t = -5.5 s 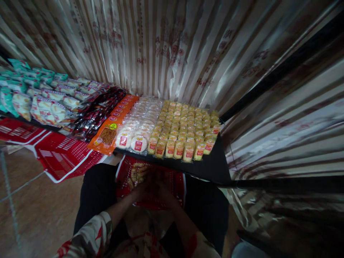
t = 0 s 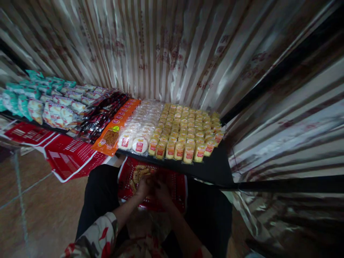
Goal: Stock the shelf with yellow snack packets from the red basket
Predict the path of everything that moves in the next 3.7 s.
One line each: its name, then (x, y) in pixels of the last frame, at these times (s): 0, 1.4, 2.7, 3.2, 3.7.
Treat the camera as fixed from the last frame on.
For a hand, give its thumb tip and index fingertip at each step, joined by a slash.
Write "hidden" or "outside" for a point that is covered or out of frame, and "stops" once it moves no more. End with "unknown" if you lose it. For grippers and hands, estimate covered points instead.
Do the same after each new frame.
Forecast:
yellow snack packet: hidden (225, 167) (223, 140) (219, 137) hidden
right hand: (154, 186)/(150, 181) (222, 170)/(224, 164) (222, 149)/(225, 142) unknown

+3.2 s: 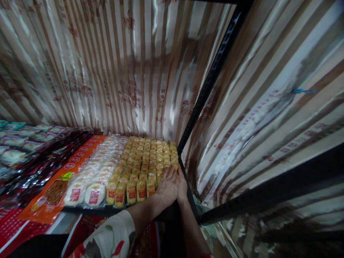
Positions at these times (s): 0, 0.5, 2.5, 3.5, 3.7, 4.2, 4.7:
yellow snack packet: hidden hidden hidden (136, 243) (143, 227) (159, 219) (181, 191)
left hand: (177, 183)/(181, 173) (181, 200)/(183, 186) (111, 240)/(113, 241) (136, 244)/(134, 240) (143, 232)/(139, 229) (161, 237)/(158, 229) (174, 217)/(173, 214)

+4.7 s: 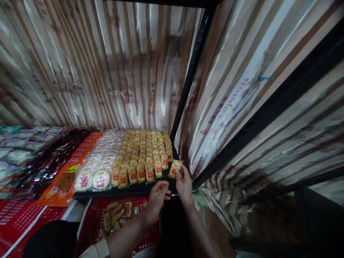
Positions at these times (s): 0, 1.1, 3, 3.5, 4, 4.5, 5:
yellow snack packet: (175, 169) (170, 159) stops
yellow snack packet: hidden hidden hidden hidden hidden (140, 215) (145, 199)
left hand: (169, 185)/(169, 184) (169, 169)/(170, 167) unknown
right hand: (177, 169)/(179, 163) (171, 159)/(171, 154) unknown

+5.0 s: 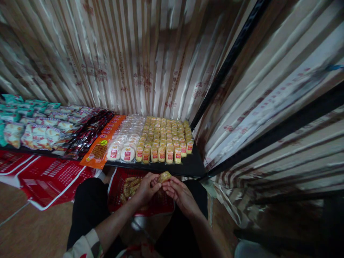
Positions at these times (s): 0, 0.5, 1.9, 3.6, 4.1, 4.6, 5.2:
yellow snack packet: (164, 177) (170, 171) (195, 153) (190, 150) stops
left hand: (160, 185)/(162, 180) (168, 175)/(167, 177) (193, 166)/(192, 160) unknown
right hand: (169, 181)/(166, 177) (171, 176)/(170, 178) (197, 152)/(197, 151) (140, 186)/(138, 182) (140, 180)/(141, 179) (146, 182)/(146, 180) (163, 188)/(162, 188)

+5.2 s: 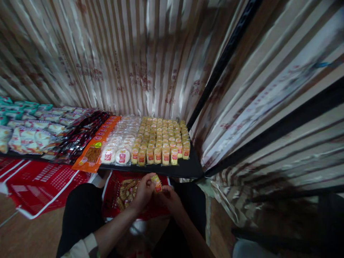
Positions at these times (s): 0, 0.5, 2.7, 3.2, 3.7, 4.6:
yellow snack packet: (156, 183) (185, 167) (187, 150) stops
left hand: (155, 182)/(155, 175) (182, 169)/(183, 156) unknown
right hand: (159, 191)/(159, 191) (185, 170)/(186, 166) (135, 187)/(134, 182) unknown

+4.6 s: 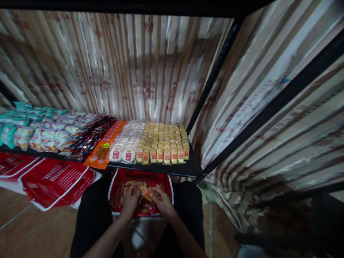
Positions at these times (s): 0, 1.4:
yellow snack packet: (147, 193) (190, 157)
left hand: (142, 190)/(140, 186) (191, 161)/(191, 156)
right hand: (149, 193)/(149, 191) (192, 160)/(191, 156)

